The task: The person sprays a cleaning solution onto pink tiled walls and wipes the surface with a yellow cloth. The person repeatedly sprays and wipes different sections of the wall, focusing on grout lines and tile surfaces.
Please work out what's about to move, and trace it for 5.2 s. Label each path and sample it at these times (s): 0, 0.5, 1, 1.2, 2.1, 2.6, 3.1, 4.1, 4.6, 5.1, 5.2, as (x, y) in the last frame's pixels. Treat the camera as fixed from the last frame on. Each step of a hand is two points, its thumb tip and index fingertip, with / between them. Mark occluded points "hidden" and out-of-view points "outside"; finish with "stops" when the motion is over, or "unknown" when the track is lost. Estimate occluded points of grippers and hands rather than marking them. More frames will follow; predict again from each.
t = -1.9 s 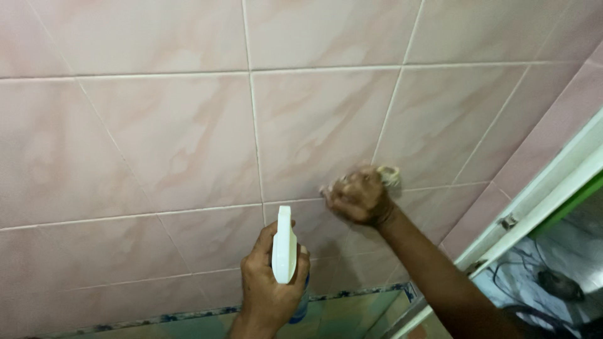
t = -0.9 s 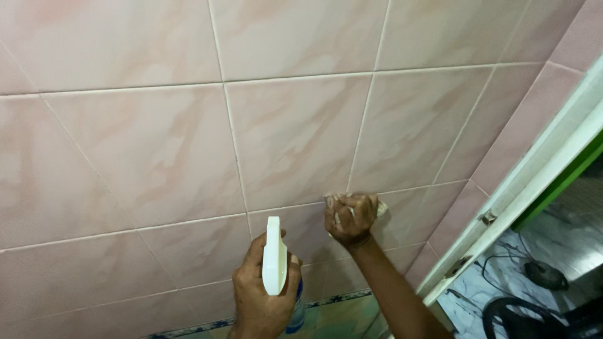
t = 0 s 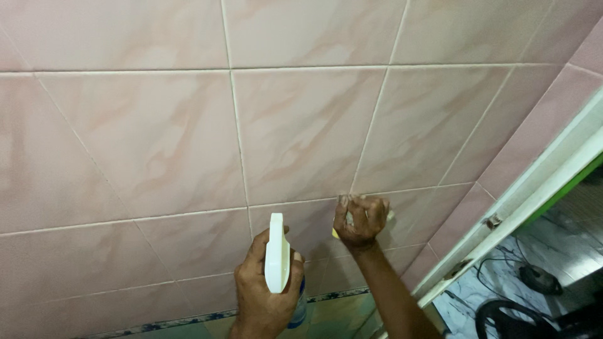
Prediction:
spray bottle with white trigger head: (280, 270) (282, 271) (280, 273) (281, 273) (288, 240) (275, 225) (269, 233) (257, 255) (270, 309) (307, 288) (312, 286)
yellow and beige cloth: (356, 218) (372, 96) (358, 180) (353, 125) (353, 165) (349, 110) (339, 179) (303, 237) outside outside outside
left hand: (297, 255)/(286, 228) (299, 257)/(288, 228) (296, 258)/(284, 229) (297, 258)/(283, 230) (303, 230)/(286, 206) (291, 212)/(274, 190) (284, 219)/(268, 196) (276, 238)/(262, 215) (284, 296)/(270, 274) (318, 281)/(298, 250) (323, 278)/(303, 247)
right hand: (344, 194)/(349, 200) (353, 61)/(364, 80) (315, 180)/(324, 187) (323, 104)/(339, 113) (307, 176)/(320, 178) (330, 96)/(342, 106) (292, 189)/(304, 192) (300, 212)/(303, 221) (331, 306)/(327, 315) (349, 332)/(339, 335) (351, 333)/(339, 335)

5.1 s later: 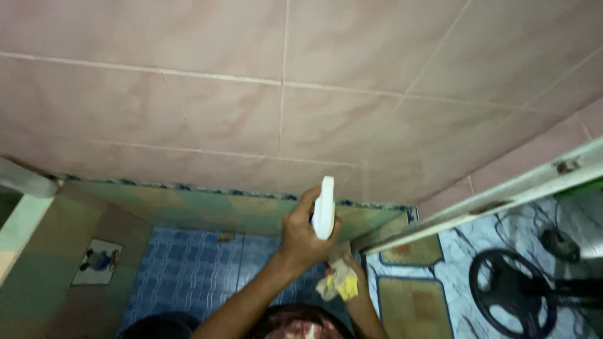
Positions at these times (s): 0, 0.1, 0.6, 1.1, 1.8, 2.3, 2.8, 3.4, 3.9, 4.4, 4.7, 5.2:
spray bottle with white trigger head: (323, 219) (328, 219) (354, 217) (323, 213) (293, 227) (292, 225) (299, 224) (304, 221) (308, 223) (315, 221) (319, 223) (323, 222)
yellow and beige cloth: (339, 281) (340, 283) (342, 292) (339, 282) (394, 91) (362, 156) (361, 158) (390, 111) (358, 163) (353, 158) (350, 167) (363, 144)
left hand: (334, 216)/(322, 186) (340, 214)/(328, 184) (368, 215)/(353, 183) (337, 206)/(321, 179) (307, 219)/(294, 195) (307, 217)/(292, 193) (312, 217)/(298, 192) (319, 213)/(304, 188) (320, 212)/(306, 189) (327, 212)/(312, 187) (330, 214)/(314, 188) (333, 213)/(320, 188)
right hand: (347, 257)/(337, 257) (348, 258)/(338, 257) (348, 266)/(340, 262) (345, 261)/(340, 260) (381, 98)/(395, 86) (345, 154)/(343, 147) (351, 157)/(353, 149) (386, 115)/(396, 104) (353, 159)/(355, 149) (346, 158)/(354, 151) (346, 163)/(349, 154) (356, 147)/(366, 132)

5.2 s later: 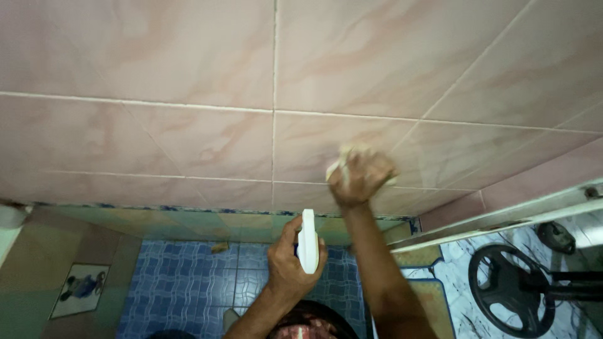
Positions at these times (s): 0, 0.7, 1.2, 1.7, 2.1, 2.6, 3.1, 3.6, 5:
spray bottle with white trigger head: (308, 251) (305, 250) (285, 231) (222, 173) (223, 164) (231, 168) (233, 172) (231, 173) (222, 166)
yellow and beige cloth: (351, 164) (365, 127) (322, 177) (290, 167) (287, 141) (289, 183) (301, 133) (286, 163) (281, 178)
left hand: (319, 241)/(304, 214) (318, 240)/(303, 214) (297, 226)/(286, 197) (238, 172)/(249, 148) (231, 168)/(246, 153) (237, 179)/(257, 159) (235, 184)/(249, 176) (234, 184)/(258, 163) (229, 174)/(246, 156)
right hand: (343, 167)/(353, 152) (360, 131)/(366, 121) (320, 173)/(328, 167) (296, 153)/(297, 154) (292, 129)/(295, 130) (289, 177)/(289, 177) (298, 138)/(300, 132) (267, 159)/(279, 155) (269, 179)/(285, 170)

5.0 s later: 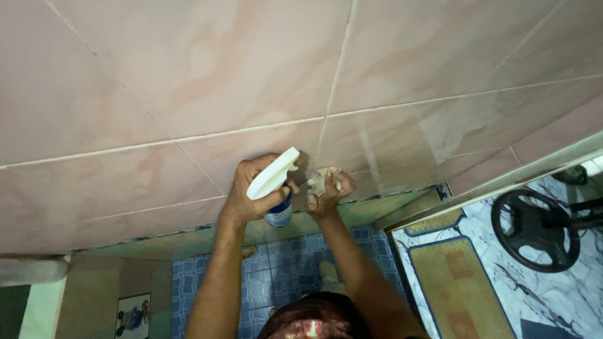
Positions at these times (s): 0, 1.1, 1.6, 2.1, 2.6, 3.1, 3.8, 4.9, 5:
spray bottle with white trigger head: (274, 185) (274, 186) (274, 185) (274, 185) (275, 182) (269, 181) (280, 180) (254, 175) (252, 173)
yellow and beige cloth: (325, 180) (332, 174) (335, 127) (342, 177) (332, 177) (350, 172) (378, 144) (377, 106) (408, 99)
left hand: (284, 191)/(294, 168) (283, 190)/(294, 167) (284, 188)/(296, 165) (284, 189)/(295, 164) (286, 185)/(299, 161) (279, 186)/(293, 162) (287, 186)/(302, 163) (261, 180)/(275, 160) (261, 178)/(273, 159)
right hand: (313, 184)/(329, 171) (319, 169)/(321, 162) (323, 132)/(327, 124) (344, 164)/(357, 160) (343, 168)/(351, 171) (363, 168)/(370, 170) (390, 130)/(401, 128) (390, 88)/(394, 85) (431, 75)/(432, 81)

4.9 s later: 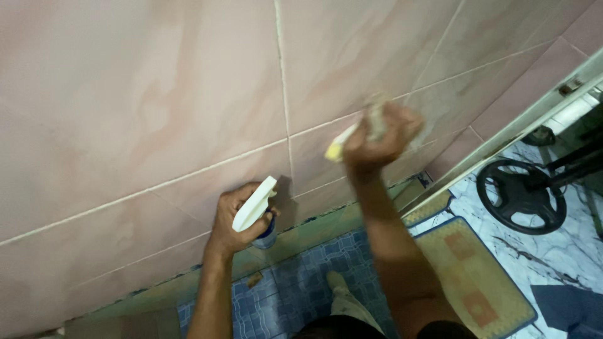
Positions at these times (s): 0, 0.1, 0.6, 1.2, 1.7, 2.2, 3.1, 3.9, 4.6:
spray bottle with white trigger head: (257, 212) (255, 211) (250, 211) (253, 210) (325, 255) (335, 252) (332, 268) (310, 280) (317, 271)
yellow and beige cloth: (363, 127) (388, 116) (376, 102) (366, 179) (388, 255) (388, 262) (326, 197) (313, 216) (315, 210)
left hand: (265, 215)/(275, 193) (264, 214)/(273, 193) (259, 213)/(267, 193) (266, 212)/(267, 186) (336, 250)/(322, 231) (347, 247)/(329, 234) (341, 258)/(328, 242) (319, 267)/(303, 248) (327, 261)/(314, 240)
right hand: (370, 109)/(374, 107) (403, 91)/(405, 96) (386, 78)/(393, 77) (370, 172)/(375, 172) (397, 236)/(381, 232) (390, 248)/(382, 236) (347, 189)/(340, 184) (329, 196)/(323, 194) (330, 194)/(321, 194)

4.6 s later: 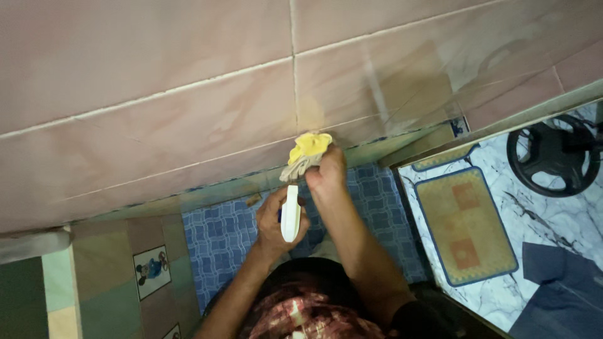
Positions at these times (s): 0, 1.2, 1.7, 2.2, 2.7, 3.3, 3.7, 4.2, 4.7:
spray bottle with white trigger head: (290, 219) (316, 230) (322, 232) (322, 230) (331, 223) (333, 227) stops
yellow and beige cloth: (306, 154) (323, 163) (324, 150) (336, 161) (342, 155) (347, 160) (355, 151) (347, 160) (363, 153)
left hand: (303, 211)/(291, 188) (328, 221)/(317, 198) (333, 221)/(322, 198) (334, 224)/(325, 200) (340, 214)/(332, 190) (343, 223)/(337, 197) (342, 223)/(336, 198) (340, 226)/(332, 199) (338, 221)/(329, 198)
right hand: (325, 140)/(315, 138) (340, 144)/(334, 141) (345, 130)/(338, 129) (353, 140)/(345, 133) (363, 136)/(354, 135) (361, 133)/(355, 132) (375, 131)/(368, 129) (358, 134)/(352, 132) (380, 132)/(373, 130)

